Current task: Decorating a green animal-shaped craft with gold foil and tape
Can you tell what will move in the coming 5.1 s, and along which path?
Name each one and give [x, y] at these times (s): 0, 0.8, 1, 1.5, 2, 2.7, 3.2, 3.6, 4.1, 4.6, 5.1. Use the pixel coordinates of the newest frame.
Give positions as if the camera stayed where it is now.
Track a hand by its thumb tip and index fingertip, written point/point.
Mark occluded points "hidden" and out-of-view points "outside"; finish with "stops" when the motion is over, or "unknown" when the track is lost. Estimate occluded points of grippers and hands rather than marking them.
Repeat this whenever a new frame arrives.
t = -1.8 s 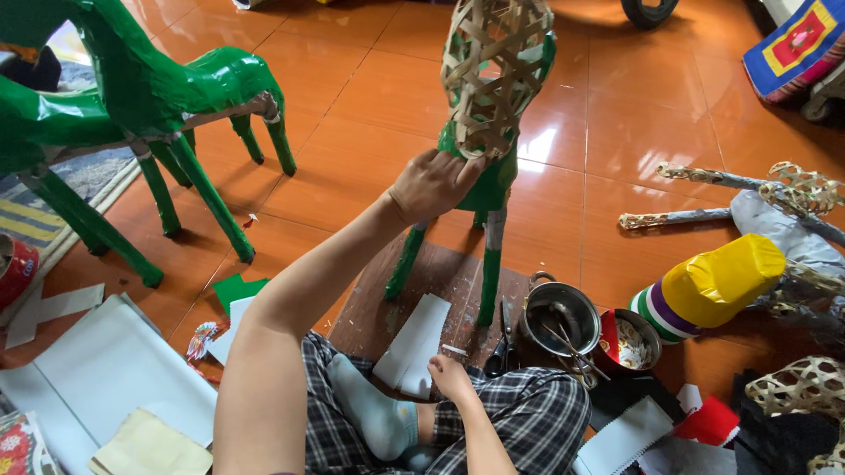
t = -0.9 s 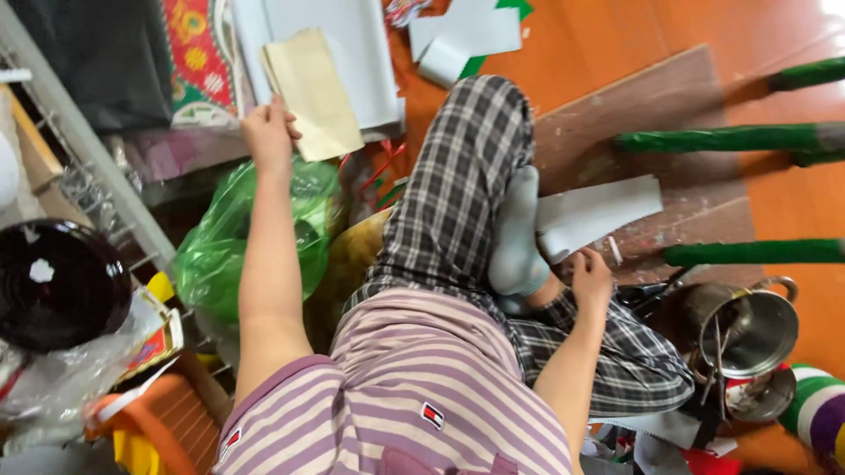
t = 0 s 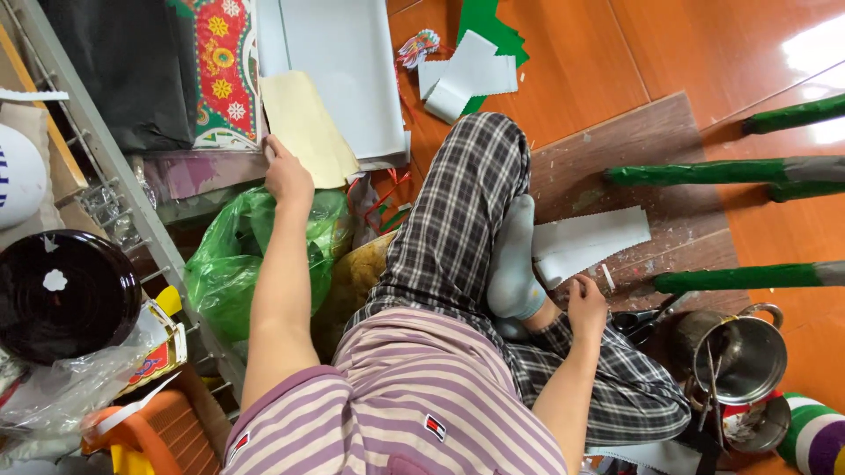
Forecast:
green paper horse with woven bamboo head: [792, 172] [792, 172] [792, 172] [792, 172] outside outside outside outside outside stops
gold foil sheet: [306, 127] [688, 280] [760, 338] outside outside outside outside outside outside outside outside
left hand: [294, 160]/[274, 143] [664, 293]/[723, 286] [736, 288]/[807, 293] outside outside outside outside outside outside outside outside
right hand: [570, 284]/[572, 278] [731, 309]/[748, 304] outside outside outside outside outside outside outside unknown

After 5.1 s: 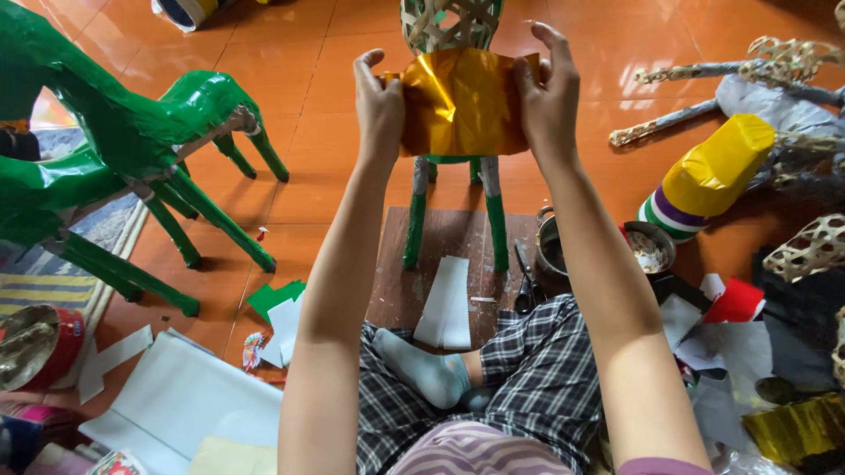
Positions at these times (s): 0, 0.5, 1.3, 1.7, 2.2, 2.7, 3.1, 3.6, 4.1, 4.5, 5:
green paper horse with woven bamboo head: [456, 139] [455, 146] [454, 149] [458, 143] [464, 135] [463, 129] [426, 104] [382, 108] [360, 115] [345, 129] [350, 144]
gold foil sheet: [459, 103] [448, 93] [445, 95] [447, 94] [447, 91] [441, 82] [385, 85] [339, 108] [329, 138] [298, 135] [297, 164]
left hand: [391, 84]/[384, 56] [425, 83]/[427, 63] [410, 83]/[387, 55] [445, 43]/[439, 47] [430, 35]/[475, 43] [419, 27]/[460, 31] [339, 45]/[387, 46] [278, 77]/[339, 73] [267, 114]/[327, 99] [233, 127]/[275, 101] [239, 158]/[272, 134]
right hand: [521, 60]/[528, 27] [485, 64]/[499, 37] [476, 44]/[476, 32] [475, 41]/[483, 23] [469, 40]/outside [476, 52]/[495, 19] [402, 131]/[423, 73] [372, 147]/[393, 101] [355, 157]/[371, 99] [366, 173]/[370, 133] [341, 209]/[358, 168]

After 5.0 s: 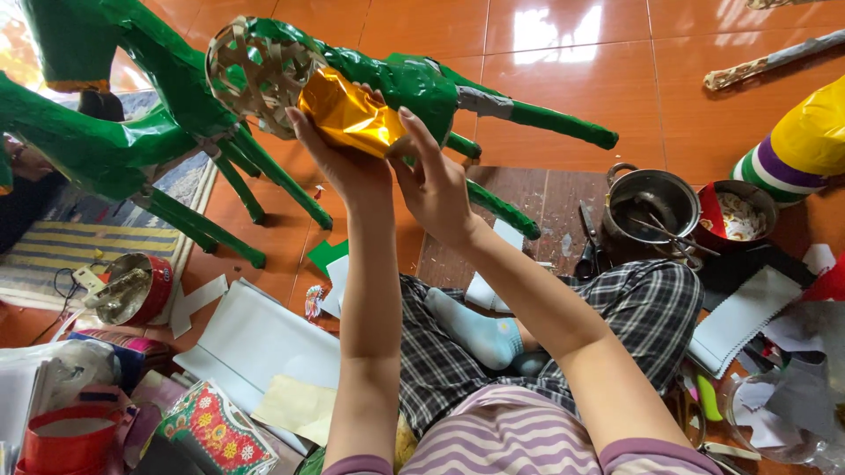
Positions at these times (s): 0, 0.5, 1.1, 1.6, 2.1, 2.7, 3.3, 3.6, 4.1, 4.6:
green paper horse with woven bamboo head: [403, 90] [394, 154] [393, 167] [391, 170] [398, 166] [398, 160] [384, 157] [378, 157] stops
gold foil sheet: [349, 113] [394, 211] [406, 225] [404, 224] [411, 222] [409, 219] [388, 210] stops
left hand: [293, 108]/[323, 83] [337, 220]/[371, 179] [357, 243]/[392, 193] [353, 247]/[386, 200] [363, 247]/[395, 196] [363, 242]/[395, 194] [345, 231]/[372, 188] [338, 232]/[371, 187] [343, 231]/[372, 194] [337, 228]/[361, 201]
right hand: [393, 161]/[411, 115] [440, 220]/[462, 158] [422, 267]/[401, 264] [428, 254]/[429, 238] [429, 225]/[439, 230] [434, 287]/[420, 274] [427, 230]/[422, 226] [411, 218]/[412, 212] [391, 216]/[402, 183] [374, 214]/[379, 165]

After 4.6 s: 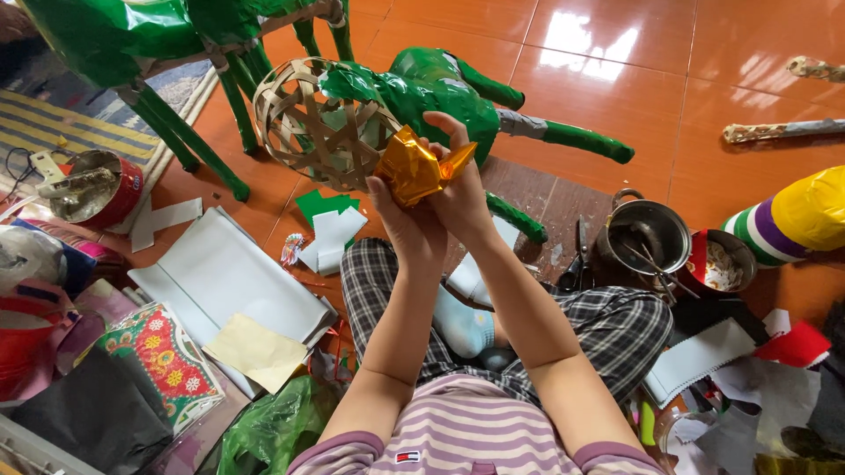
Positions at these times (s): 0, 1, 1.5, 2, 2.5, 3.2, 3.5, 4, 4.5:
green paper horse with woven bamboo head: [425, 100] [427, 107] [422, 107] [429, 105] [419, 101] [447, 64] [498, 49] [573, 69] [582, 85]
gold foil sheet: [415, 168] [409, 162] [407, 162] [416, 163] [416, 158] [397, 40] outside [580, 52] [577, 76]
left hand: [361, 171]/[391, 150] [366, 170]/[405, 144] [362, 169]/[417, 144] [364, 171]/[422, 139] [379, 173]/[411, 135] [358, 23]/[386, 1] outside [584, 5]/[585, 3] [581, 23]/[584, 23]
right hand: [404, 166]/[423, 116] [439, 173]/[442, 174] [441, 187]/[438, 182] [438, 186]/[444, 175] [445, 162]/[442, 109] [452, 98]/[480, 22] [520, 73]/[521, 78] [547, 127]/[560, 98] [539, 137]/[544, 112]

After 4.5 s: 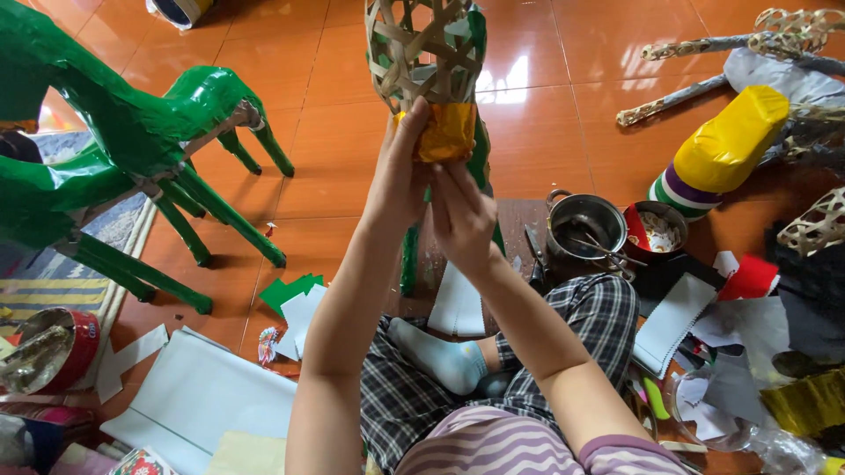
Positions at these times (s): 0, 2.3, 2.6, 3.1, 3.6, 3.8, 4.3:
green paper horse with woven bamboo head: [449, 139] [441, 171] [443, 172] [435, 166] [430, 162] [428, 154] [428, 166]
gold foil sheet: [444, 132] [435, 136] [436, 135] [433, 136] [436, 136] [439, 140] [491, 182]
left hand: [425, 96]/[433, 92] [356, 95]/[390, 77] [437, 173]/[436, 146] [442, 157]/[448, 154] [448, 155]/[439, 132] [436, 164]/[441, 133] [418, 266]/[400, 243]
right hand: [435, 186]/[430, 166] [490, 39]/[518, 75] [503, 120]/[486, 132] [450, 169]/[457, 198] [448, 164]/[462, 193] [492, 174]/[488, 200] [480, 237]/[489, 226]

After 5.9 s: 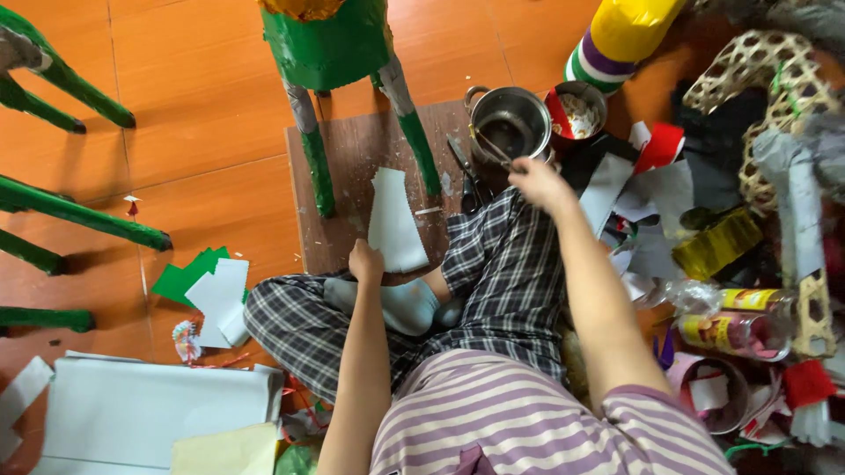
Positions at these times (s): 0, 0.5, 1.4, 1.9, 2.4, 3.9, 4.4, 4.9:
white paper strip: [392, 222] [369, 211] [389, 205] [382, 207] [375, 208] [381, 228] [392, 221] [266, 61]
pair of thin glue sticks: [495, 149] [459, 189] [385, 232] [413, 258] [400, 208] [511, 149] [542, 194] [542, 194]
left hand: [378, 253]/[369, 249] [379, 239]/[373, 234] [402, 238]/[401, 239] [398, 242]/[386, 238] [376, 234]/[377, 238] [382, 253]/[373, 232] [369, 257]/[369, 230] [209, 73]/[219, 26]
right hand: [508, 180]/[513, 169] [468, 224]/[466, 212] [422, 266]/[407, 241] [448, 290]/[434, 271] [423, 246]/[423, 233] [506, 172]/[512, 146] [394, 161]/[389, 171] [351, 5]/[305, 18]

